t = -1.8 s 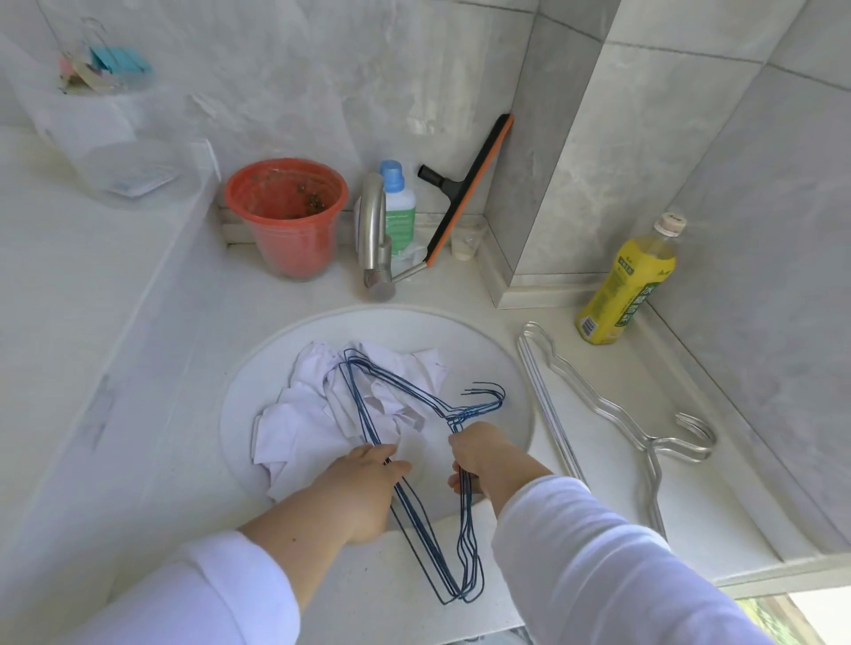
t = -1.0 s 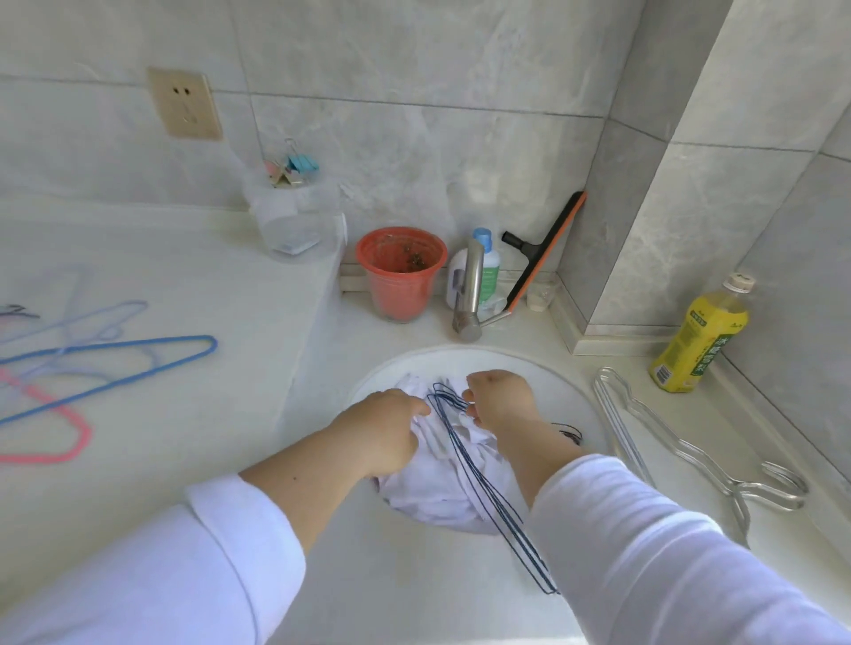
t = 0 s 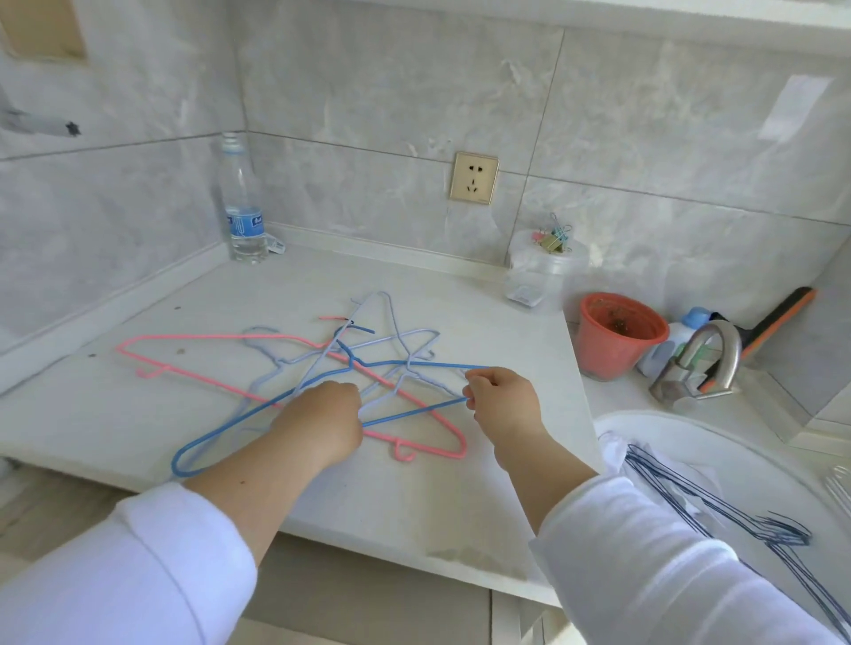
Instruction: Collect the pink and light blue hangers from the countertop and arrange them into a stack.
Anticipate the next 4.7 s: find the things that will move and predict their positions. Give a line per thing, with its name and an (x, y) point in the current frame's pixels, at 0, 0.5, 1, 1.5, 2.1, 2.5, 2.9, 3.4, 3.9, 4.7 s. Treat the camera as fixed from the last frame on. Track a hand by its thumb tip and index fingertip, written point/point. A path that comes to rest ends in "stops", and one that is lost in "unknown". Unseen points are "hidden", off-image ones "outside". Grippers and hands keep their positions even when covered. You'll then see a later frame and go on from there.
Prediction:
light blue hanger: (359, 359) (437, 318) (448, 445) (458, 435) (502, 424) (473, 421) (428, 441) (434, 419) (470, 443) (412, 419)
bright blue hanger: (326, 406) (326, 406) (354, 414) (379, 372) (387, 327) (430, 312) (402, 420) (412, 420) (453, 437) (389, 414)
pink hanger: (293, 379) (293, 379) (293, 379) (293, 379) (293, 379) (293, 379) (293, 379) (317, 386) (309, 391) (372, 408)
left hand: (341, 413)/(347, 407) (357, 344)/(371, 343) (307, 384)/(297, 383) (314, 335)/(324, 345) (297, 289)/(327, 288) (354, 314)/(377, 308) (378, 358)/(405, 363) (278, 346)/(294, 325) (288, 327)/(308, 327) (378, 273)/(381, 274)
right hand: (480, 387)/(464, 391) (447, 333)/(493, 310) (443, 335)/(426, 322) (442, 335)/(426, 327) (536, 319)/(518, 297) (483, 305)/(487, 282) (438, 308)/(446, 292) (434, 302)/(423, 289) (460, 314)/(443, 300) (346, 301)/(363, 274)

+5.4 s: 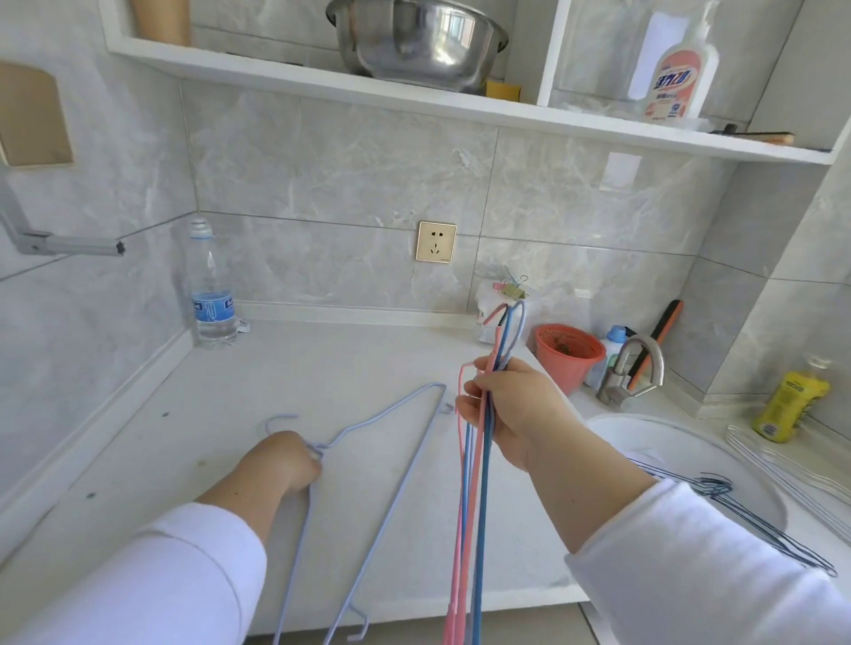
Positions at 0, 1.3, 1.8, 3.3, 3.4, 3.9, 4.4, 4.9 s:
light blue hanger: (480, 485) (470, 488) (486, 503) (594, 553) (615, 555) (797, 558) (757, 545) (717, 496)
bright blue hanger: (472, 485) (464, 487) (481, 502) (577, 563) (603, 559) (789, 556) (747, 541) (713, 495)
pink hanger: (465, 485) (458, 494) (468, 507) (588, 565) (632, 566) outside (781, 533) (729, 487)
light blue hanger: (359, 492) (451, 493) (430, 479) (569, 559) (625, 564) (850, 565) (765, 531) (731, 483)
left hand: (314, 459)/(296, 461) (481, 407)/(469, 384) (472, 382)/(485, 374) (572, 402)/(605, 400) (600, 402)/(632, 402) (776, 420)/(794, 411) (743, 440)/(742, 431) (695, 434)/(695, 426)
right hand: (478, 385)/(470, 369) (472, 401)/(473, 387) (499, 415)/(487, 400) (552, 388)/(539, 391) (605, 387)/(582, 385) (842, 468)/outside (819, 489)/(827, 496) (756, 500)/(752, 502)

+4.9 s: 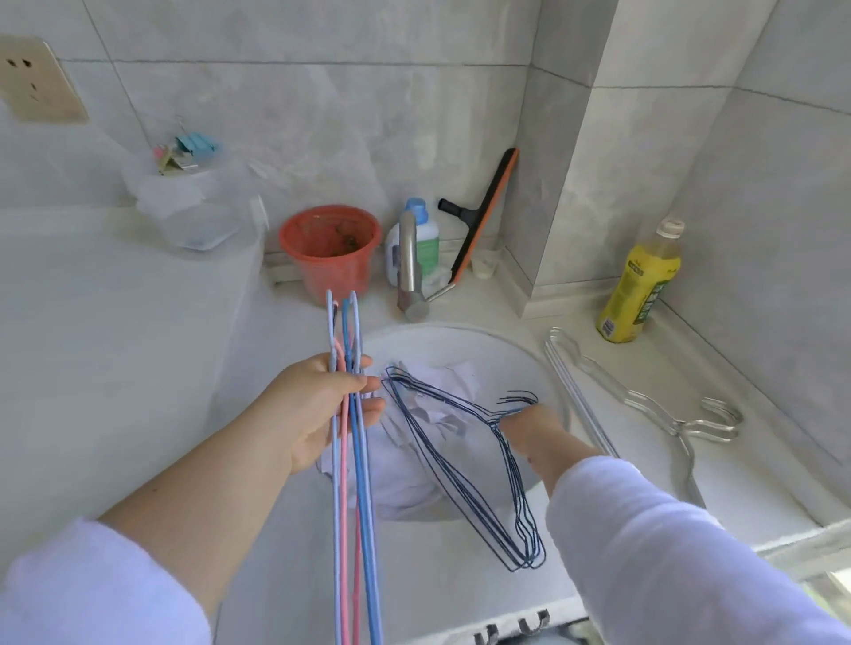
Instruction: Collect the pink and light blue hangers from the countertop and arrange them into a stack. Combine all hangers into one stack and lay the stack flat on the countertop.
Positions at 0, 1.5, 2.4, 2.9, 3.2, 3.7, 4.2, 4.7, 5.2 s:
bunch of dark blue wire hangers: (465, 459) (475, 531) (480, 499) (505, 476) (506, 476) (446, 540) outside outside outside
light blue hanger: (364, 479) (436, 528) (453, 508) (485, 484) (487, 478) (418, 544) outside outside outside
bright blue hanger: (358, 479) (426, 532) (447, 506) (480, 483) (482, 476) (409, 548) outside outside outside
pink hanger: (347, 479) (413, 533) (439, 503) (472, 481) (473, 474) (394, 547) outside outside outside
light blue hanger: (336, 479) (395, 529) (430, 500) (464, 479) (466, 472) (379, 543) outside outside outside
bunch of silver metal hangers: (632, 415) (632, 415) (632, 415) (632, 415) (643, 438) (599, 450) (40, 562) outside outside
left hand: (368, 380)/(374, 367) (446, 378)/(423, 362) (478, 377)/(474, 364) (501, 375)/(498, 368) (502, 377)/(498, 369) (438, 375)/(441, 363) outside outside outside
right hand: (516, 440)/(505, 445) (446, 452)/(435, 419) (590, 409)/(588, 422) (688, 481)/(694, 471) (686, 485)/(679, 488) (624, 445)/(622, 446) outside outside outside

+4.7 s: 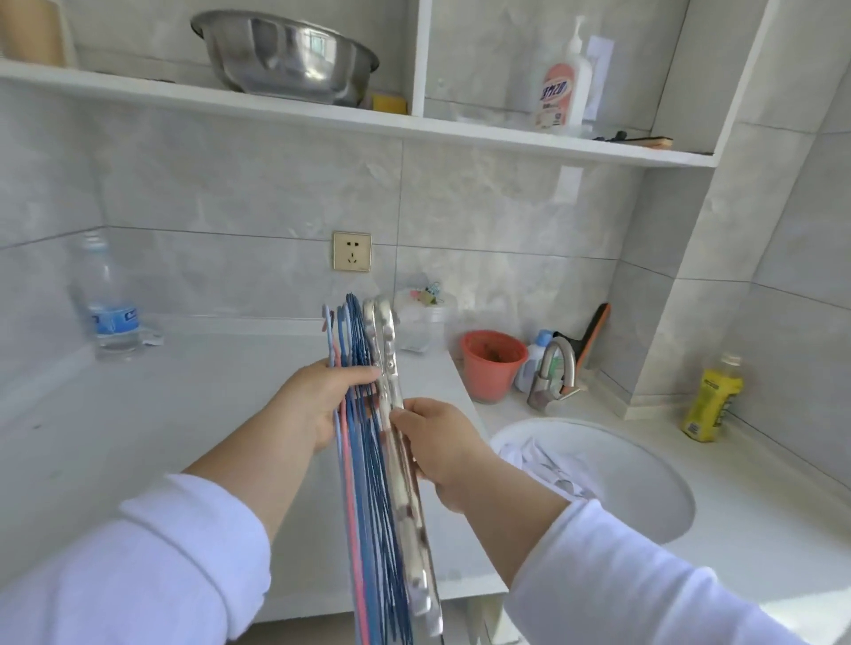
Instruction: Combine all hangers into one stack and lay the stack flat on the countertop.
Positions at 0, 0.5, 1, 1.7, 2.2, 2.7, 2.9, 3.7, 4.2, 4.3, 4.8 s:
bunch of dark blue wire hangers: (379, 485) (332, 460) (298, 443) (296, 445) (305, 423) (313, 429) (311, 428) (294, 403) (270, 393) (267, 387) (278, 337)
light blue hanger: (364, 492) (321, 467) (288, 436) (287, 437) (300, 418) (307, 425) (306, 424) (291, 401) (267, 390) (264, 384) (276, 335)
bright blue hanger: (359, 492) (316, 467) (283, 433) (283, 435) (297, 416) (304, 423) (303, 422) (290, 399) (267, 387) (264, 382) (276, 333)
pink hanger: (350, 492) (311, 467) (276, 430) (286, 443) (296, 417) (304, 426) (302, 425) (291, 400) (267, 389) (264, 383) (276, 334)
light blue hanger: (343, 492) (308, 464) (274, 433) (278, 433) (292, 414) (299, 422) (298, 422) (288, 399) (265, 387) (262, 381) (274, 332)
bunch of silver metal hangers: (406, 472) (359, 467) (307, 457) (319, 448) (314, 439) (322, 435) (320, 433) (292, 420) (254, 405) (248, 399) (265, 345)
left hand: (381, 376)/(378, 371) (372, 393)/(376, 387) (353, 380)/(361, 375) (365, 401)/(342, 364) (341, 396)/(307, 357) (332, 405)/(326, 359) (327, 402)/(321, 355) (212, 423)/(218, 387) (186, 393)/(208, 373) (186, 387)/(207, 368) (210, 340)/(230, 322)
right hand: (396, 416)/(383, 429) (365, 425)/(367, 438) (326, 409)/(330, 421) (318, 429)/(321, 443) (292, 427)/(288, 451) (340, 411)/(345, 344) (337, 395)/(331, 355) (341, 383)/(327, 349) (335, 386)/(324, 359) (331, 381)/(319, 354) (327, 334)/(316, 309)

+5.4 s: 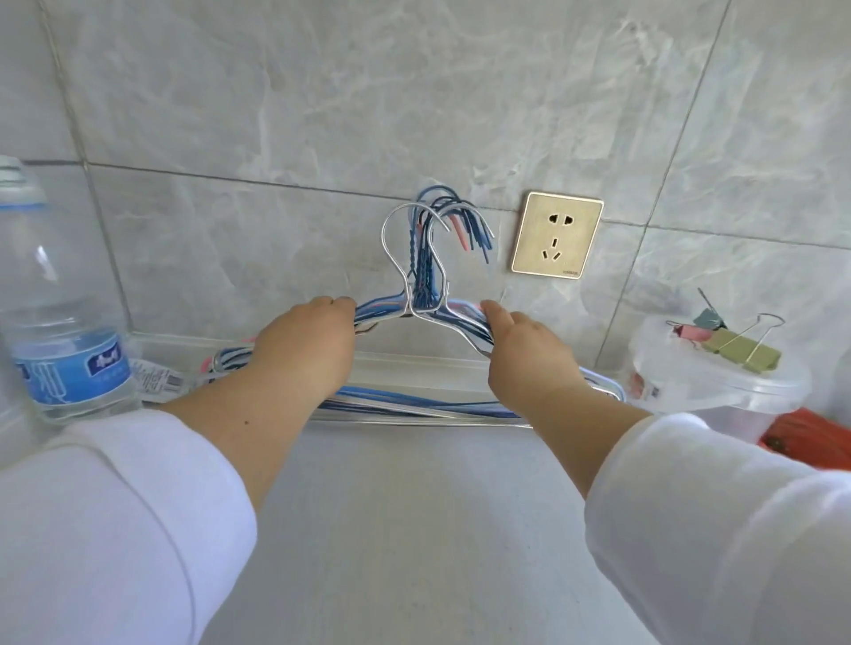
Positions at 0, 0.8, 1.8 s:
bunch of dark blue wire hangers: (420, 352) (424, 379) (424, 387)
bunch of silver metal hangers: (410, 372) (415, 405) (411, 413)
left hand: (319, 333)/(341, 307) (339, 369)/(370, 313) (354, 386)/(362, 299)
right hand: (509, 352)/(486, 297) (488, 396)/(488, 331) (495, 405)/(498, 328)

